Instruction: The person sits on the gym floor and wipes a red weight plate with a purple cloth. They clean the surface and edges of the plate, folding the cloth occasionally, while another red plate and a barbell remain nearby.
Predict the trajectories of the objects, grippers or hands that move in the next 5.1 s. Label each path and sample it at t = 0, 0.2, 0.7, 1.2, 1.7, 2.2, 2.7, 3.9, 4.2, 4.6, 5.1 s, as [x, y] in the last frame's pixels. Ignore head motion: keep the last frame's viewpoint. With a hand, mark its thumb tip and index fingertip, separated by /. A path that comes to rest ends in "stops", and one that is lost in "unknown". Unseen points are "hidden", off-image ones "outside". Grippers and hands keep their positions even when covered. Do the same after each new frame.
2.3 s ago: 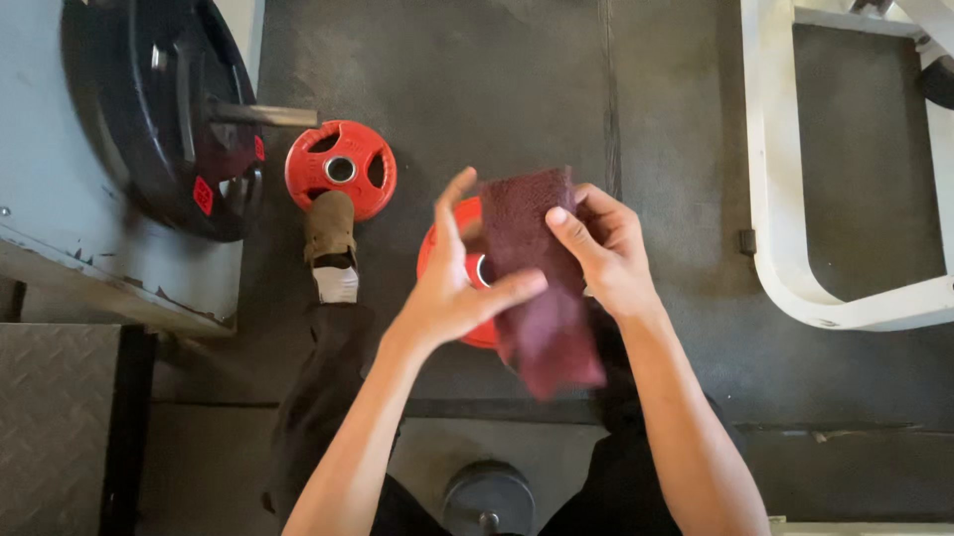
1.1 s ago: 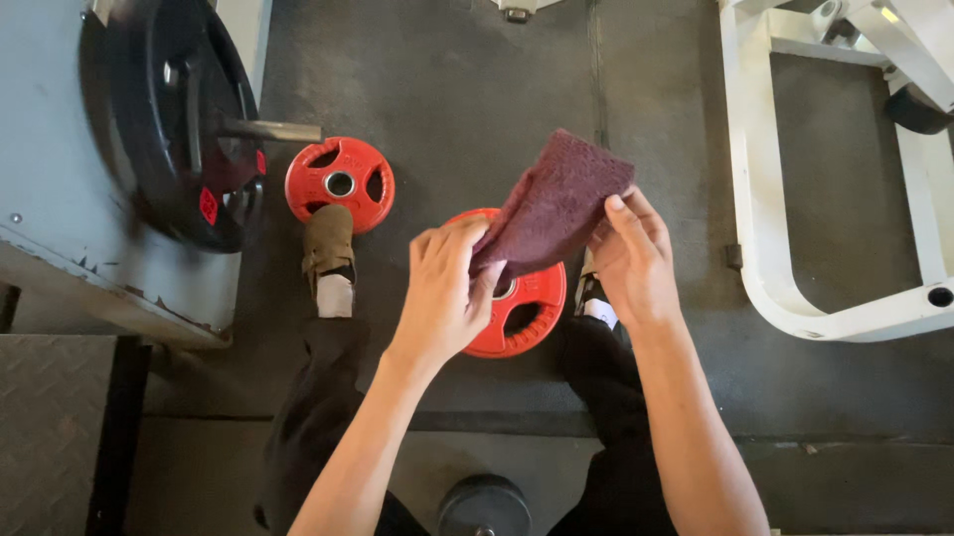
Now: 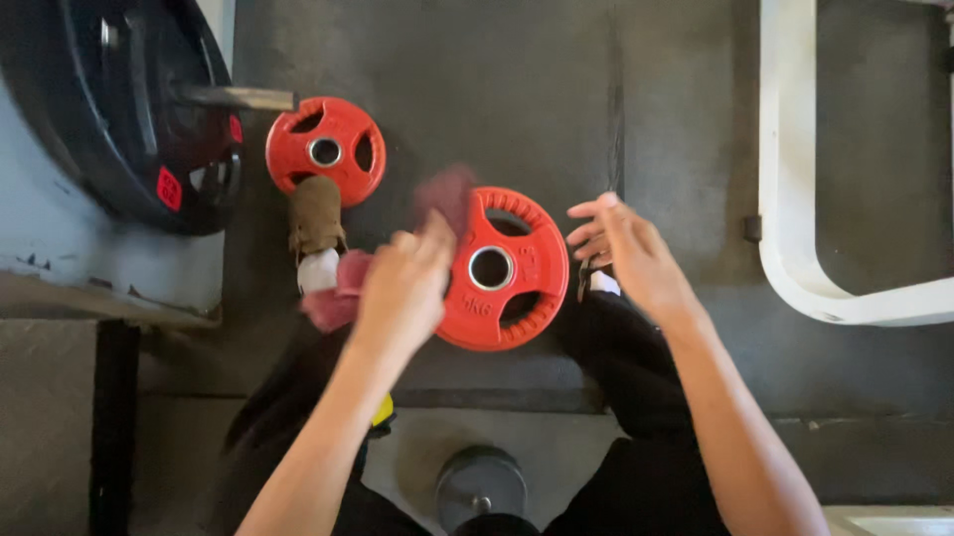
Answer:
purple cloth: [400, 250] [455, 271] [471, 277] [500, 267] [497, 320] [492, 322] [489, 351] [459, 321] [471, 317] [470, 310] [513, 343]
left hand: [429, 295]/[447, 244] [496, 319]/[480, 264] [511, 293]/[531, 262] [533, 277]/[554, 248] [531, 348]/[551, 326] [544, 326]/[542, 313] [536, 318]/[515, 301] [518, 330]/[512, 305] [532, 288]/[531, 286] [530, 282]/[531, 284] [523, 336]/[519, 300]
right hand: [610, 205]/[576, 223] [582, 191]/[565, 199] [600, 213]/[541, 212] [623, 223]/[553, 218] [620, 207]/[560, 212] [568, 230]/[546, 235] [559, 257]/[539, 272] [531, 309]/[519, 310] [542, 305]/[525, 313] [524, 313]/[509, 317] [520, 317]/[506, 320]

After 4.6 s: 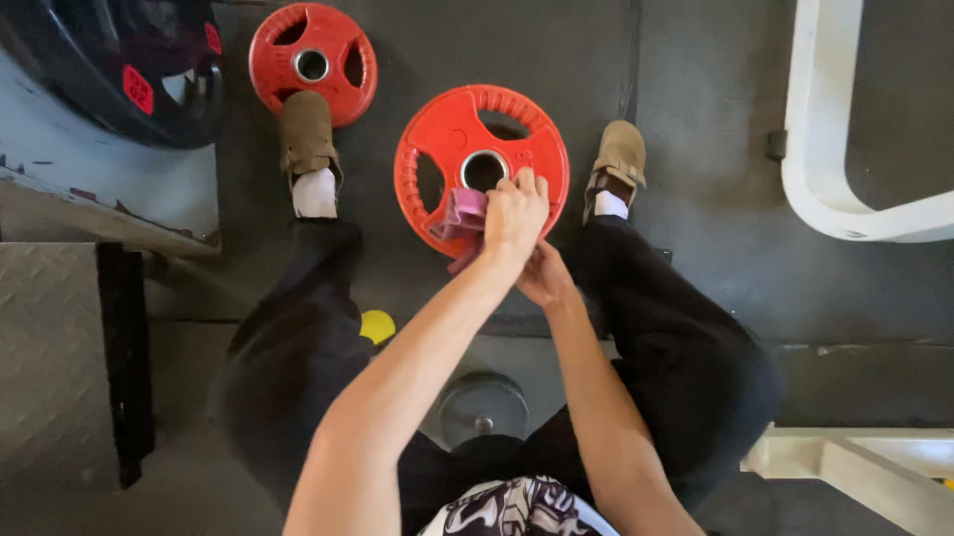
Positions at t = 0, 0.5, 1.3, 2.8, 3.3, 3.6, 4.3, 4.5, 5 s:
purple cloth: [468, 220] [514, 255] [502, 275] [505, 228] [531, 220] [530, 226] [526, 211] [513, 241] [515, 238]
left hand: [530, 189]/[531, 192] [523, 246]/[519, 213] [529, 266]/[526, 253] [505, 236]/[491, 201] [542, 217]/[537, 196] [527, 231]/[527, 222] [534, 189]/[539, 179] [525, 218]/[524, 186] [508, 257]/[501, 212]
right hand: [526, 231]/[511, 236] [521, 232]/[507, 236] [513, 256]/[502, 259] [531, 237]/[513, 231] [542, 233]/[524, 237] [539, 262]/[523, 273] [530, 244]/[515, 235] [540, 289]/[524, 294] [534, 264]/[495, 275]

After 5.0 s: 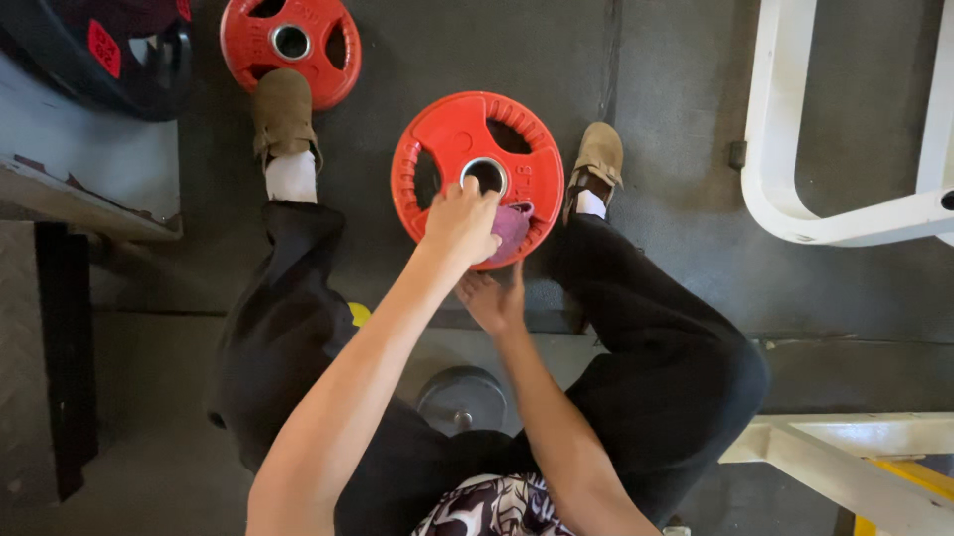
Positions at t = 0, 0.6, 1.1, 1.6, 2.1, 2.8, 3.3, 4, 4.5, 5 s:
purple cloth: [507, 232] [525, 303] [510, 238] [513, 237] [552, 246] [510, 262] [552, 177] [513, 186] [524, 212] [541, 189]
left hand: [500, 252]/[493, 206] [494, 223]/[488, 195] [467, 208]/[456, 183] [472, 211]/[458, 188] [473, 223]/[460, 197] [489, 267]/[483, 232] [549, 253]/[507, 179] [536, 316]/[534, 293] [545, 310]/[544, 300] [548, 319]/[550, 300]
right hand: [522, 259]/[481, 269] [536, 300]/[543, 304] [490, 274]/[499, 246] [502, 278]/[501, 245] [504, 280]/[503, 252] [533, 265]/[517, 249] [591, 143]/[579, 142] [508, 225]/[492, 193] [478, 194]/[502, 186] [523, 213]/[494, 187]

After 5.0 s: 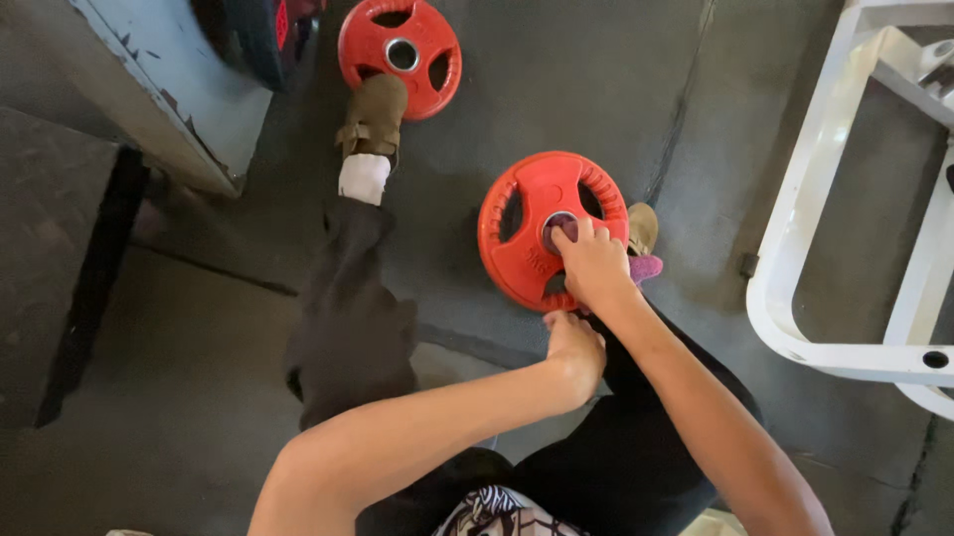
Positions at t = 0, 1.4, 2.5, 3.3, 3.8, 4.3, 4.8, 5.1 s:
purple cloth: [599, 253] [522, 191] [512, 237] [520, 291] [531, 294] [533, 290] [559, 268] [520, 303]
left hand: [580, 372]/[582, 354] [589, 373]/[585, 347] [596, 290]/[590, 266] [552, 258]/[539, 238] [569, 296]/[550, 235] [562, 270]/[549, 232] [574, 266]/[566, 258] [539, 270]/[537, 248]
right hand: [577, 269]/[555, 238] [542, 251]/[559, 226] [592, 206]/[602, 176] [598, 233]/[600, 202] [601, 235]/[600, 202] [607, 243]/[607, 208] [607, 243]/[605, 212] [593, 247]/[590, 220]

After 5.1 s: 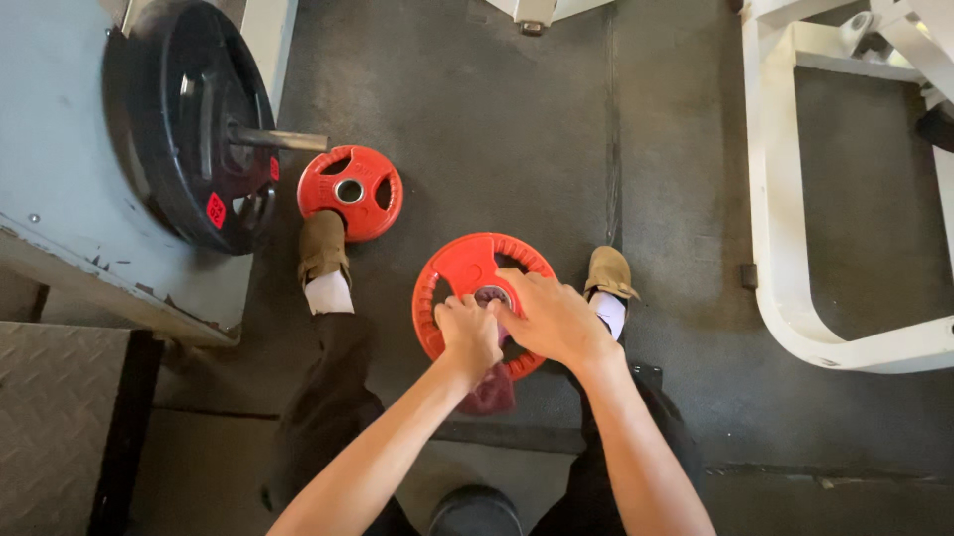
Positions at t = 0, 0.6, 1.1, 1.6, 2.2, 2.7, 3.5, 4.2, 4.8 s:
purple cloth: [487, 380] [500, 316] [489, 378] [471, 366] [507, 312] [525, 315] [535, 304] [504, 257] [447, 274]
left hand: [495, 343]/[493, 321] [504, 349]/[504, 303] [490, 325]/[500, 300] [499, 322]/[497, 315] [493, 289]/[495, 291] [497, 342]/[512, 334] [507, 319]/[521, 303] [527, 324]/[534, 313] [507, 298]/[504, 290]
right hand: [498, 315]/[497, 290] [493, 312]/[492, 286] [504, 312]/[502, 292] [512, 316]/[509, 291] [515, 312]/[516, 285] [516, 312]/[519, 286] [526, 312]/[528, 290] [530, 304]/[528, 277] [533, 305]/[533, 281]

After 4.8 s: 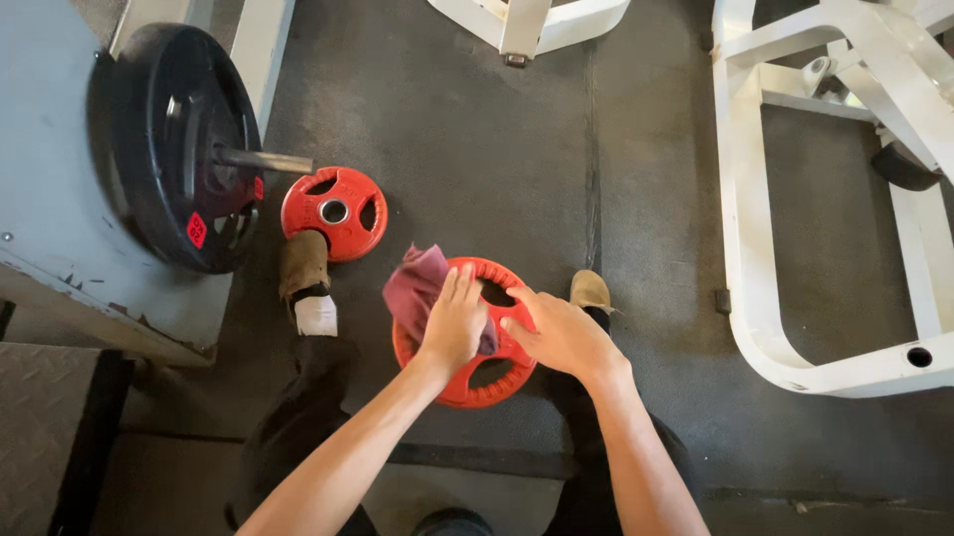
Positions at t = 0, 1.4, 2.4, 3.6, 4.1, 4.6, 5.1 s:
purple cloth: [426, 295] [451, 371] [492, 328] [516, 293] [522, 283] [495, 250] [551, 279]
left hand: [485, 319]/[483, 311] [488, 334]/[480, 329] [499, 325]/[478, 333] [500, 332]/[512, 323] [525, 288]/[537, 272] [476, 242]/[482, 208] [525, 324]/[539, 321]
right hand: [509, 328]/[510, 304] [506, 323]/[507, 298] [491, 324]/[494, 295] [542, 273]/[539, 256] [539, 276]/[546, 250] [567, 255]/[569, 249] [625, 250]/[629, 234]

